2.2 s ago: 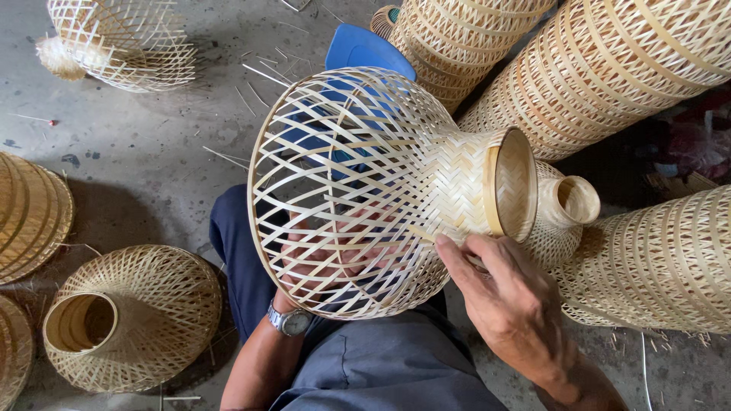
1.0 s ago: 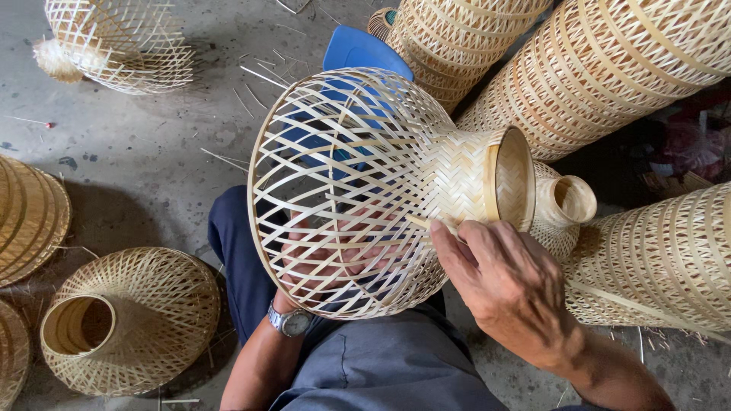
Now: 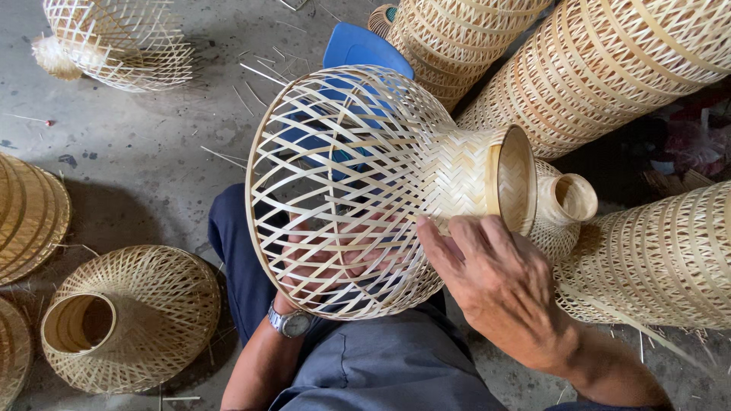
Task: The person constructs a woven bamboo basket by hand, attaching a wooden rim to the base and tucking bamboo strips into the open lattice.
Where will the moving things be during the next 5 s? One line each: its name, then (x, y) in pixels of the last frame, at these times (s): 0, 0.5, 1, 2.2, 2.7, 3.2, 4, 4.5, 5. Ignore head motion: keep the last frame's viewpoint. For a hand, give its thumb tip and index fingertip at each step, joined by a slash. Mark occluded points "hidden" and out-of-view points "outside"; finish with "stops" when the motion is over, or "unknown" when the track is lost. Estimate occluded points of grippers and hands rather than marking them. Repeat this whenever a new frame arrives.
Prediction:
open-lattice bamboo basket: (382, 191) (383, 193) (385, 193) (390, 192) (390, 191) (391, 191) (398, 174) (359, 203) (339, 214)
long thin bamboo strip: (562, 291) (560, 292) (567, 293) (551, 298) (545, 295) (473, 255) (471, 250) (406, 285) (388, 288)
right hand: (449, 252)/(423, 218) (451, 254)/(422, 217) (457, 254)/(423, 217) (446, 266)/(428, 229) (450, 273)/(432, 235) (468, 227)/(477, 214) (496, 218)/(521, 177) (431, 289)/(448, 234) (376, 223)/(368, 209)

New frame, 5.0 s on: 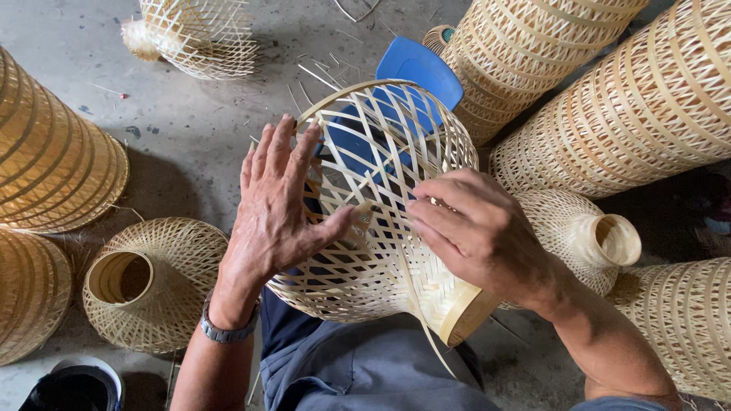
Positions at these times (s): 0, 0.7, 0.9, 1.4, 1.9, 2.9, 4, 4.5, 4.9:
long thin bamboo strip: (413, 291) (412, 291) (412, 291) (412, 287) (417, 297) (429, 328) (422, 318) (419, 303) (420, 292)
left hand: (350, 213)/(313, 124) (355, 223)/(313, 129) (356, 224)/(313, 130) (357, 220)/(318, 129) (360, 222)/(317, 128) (371, 214)/(332, 117) (374, 203)/(325, 110) (373, 213)/(324, 116) (374, 213)/(321, 118)
right hand: (411, 226)/(406, 210) (398, 223)/(399, 201) (389, 214)/(398, 200) (411, 228)/(402, 212) (403, 272)/(393, 232) (399, 300)/(428, 268) (434, 290)/(439, 271) (431, 279)/(431, 252) (427, 279)/(427, 247)

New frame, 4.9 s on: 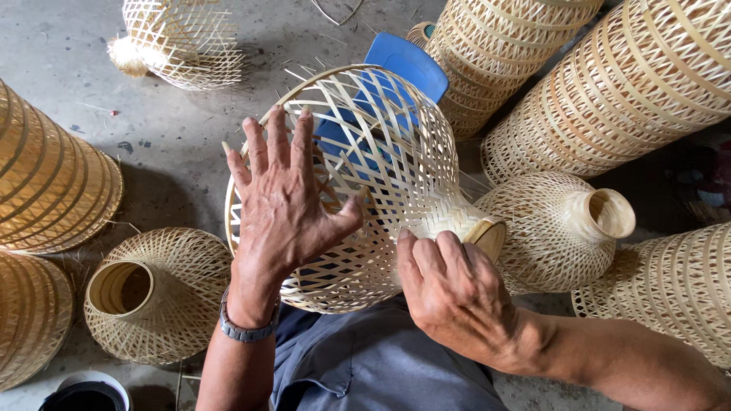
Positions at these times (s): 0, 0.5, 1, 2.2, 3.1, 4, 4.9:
long thin bamboo strip: (409, 274) hidden hidden hidden (419, 286) (426, 291) (438, 295)
left hand: (360, 202)/(301, 113) (356, 200)/(298, 114) (354, 200)/(308, 112) (351, 204)/(311, 116) (354, 201)/(311, 115) (336, 188)/(314, 117) (340, 193)/(308, 120)
right hand: (415, 261)/(413, 229) (411, 259)/(407, 227) (407, 260)/(407, 225) (398, 255)/(397, 222) (401, 258)/(401, 229) (398, 244)/(395, 227) (360, 181)/(373, 179)

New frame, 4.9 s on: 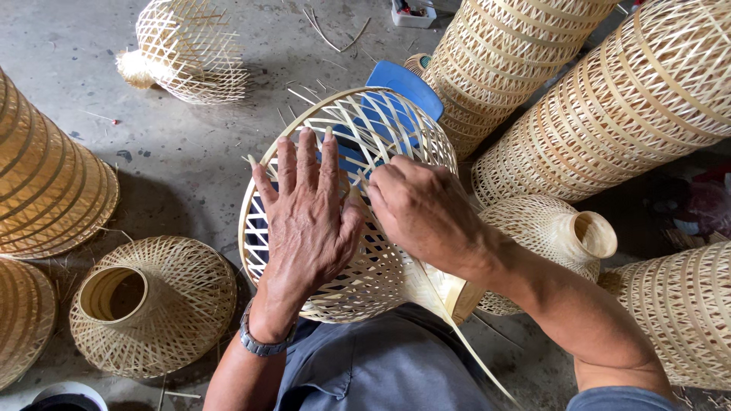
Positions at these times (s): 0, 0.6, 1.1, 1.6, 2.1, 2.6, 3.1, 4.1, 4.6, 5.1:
long thin bamboo strip: (440, 301) (441, 305) (437, 307) (442, 311) (460, 315) (468, 319) (456, 317) (444, 316) (441, 316) (439, 312)
left hand: (349, 203)/(324, 135) (366, 190)/(332, 133) (370, 176)/(331, 123) (368, 174)/(331, 120) (366, 172)/(328, 119) (365, 175)/(325, 119) (364, 178)/(324, 121) (382, 200)/(321, 133) (370, 218)/(328, 149) (359, 211)/(317, 144)
right hand: (370, 193)/(382, 191) (399, 223)/(407, 216) (430, 265)/(437, 267) (426, 269)/(433, 270) (418, 252)/(420, 230) (403, 257)/(414, 248) (394, 248)/(404, 249) (404, 163)/(396, 148) (398, 192)/(393, 158) (479, 280)/(505, 240)

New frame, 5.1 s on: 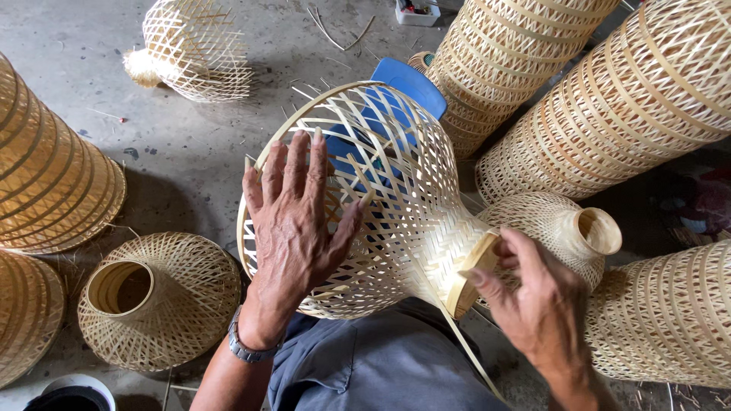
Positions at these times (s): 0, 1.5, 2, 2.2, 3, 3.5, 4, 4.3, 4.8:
open-lattice bamboo basket: (363, 208) (388, 190) (390, 192) (393, 193) (385, 196) (383, 196) (391, 186) (391, 187) (393, 193)
left hand: (359, 203)/(317, 137) (315, 233)/(349, 205) (262, 213)/(369, 212) (273, 200)/(375, 204) (386, 230)/(396, 224) (356, 204)/(371, 191) (309, 226)/(341, 200) (320, 223)/(343, 196) (335, 229)/(354, 196)
right hand: (479, 273)/(506, 233) (490, 200)/(508, 154) (490, 197)/(504, 154) (494, 199)/(504, 157) (492, 201)/(503, 159) (487, 203)/(502, 162) (489, 204)/(504, 163) (488, 210)/(501, 168) (484, 213)/(496, 180)

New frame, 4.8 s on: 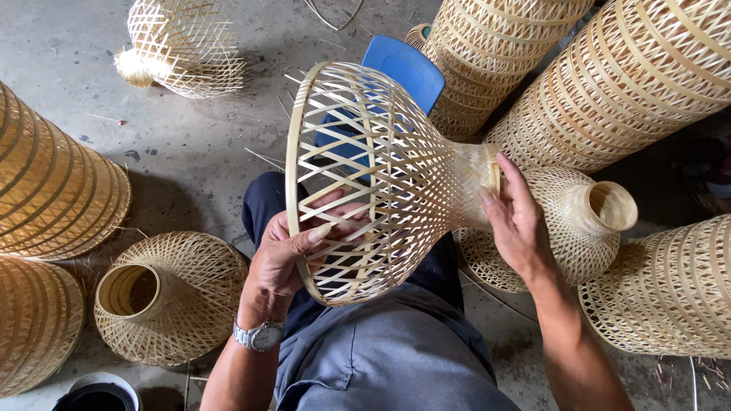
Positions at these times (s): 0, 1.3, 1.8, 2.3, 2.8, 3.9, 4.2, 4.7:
open-lattice bamboo basket: (386, 184) (367, 183) (370, 184) (372, 184) (373, 182) (365, 195) stops
left hand: (322, 231)/(343, 192) (325, 238)/(345, 211) (333, 240)/(350, 216) (338, 240)/(351, 213) (344, 244)/(364, 218) (272, 189)/(256, 138) (315, 220)/(293, 166) (319, 231)/(310, 201)
right hand: (488, 196)/(500, 158) (366, 271)/(383, 210) (373, 258)/(383, 213) (376, 263)/(386, 214) (393, 249)/(399, 213) (453, 241)/(489, 193) (457, 254)/(492, 207) (457, 257)/(500, 211)

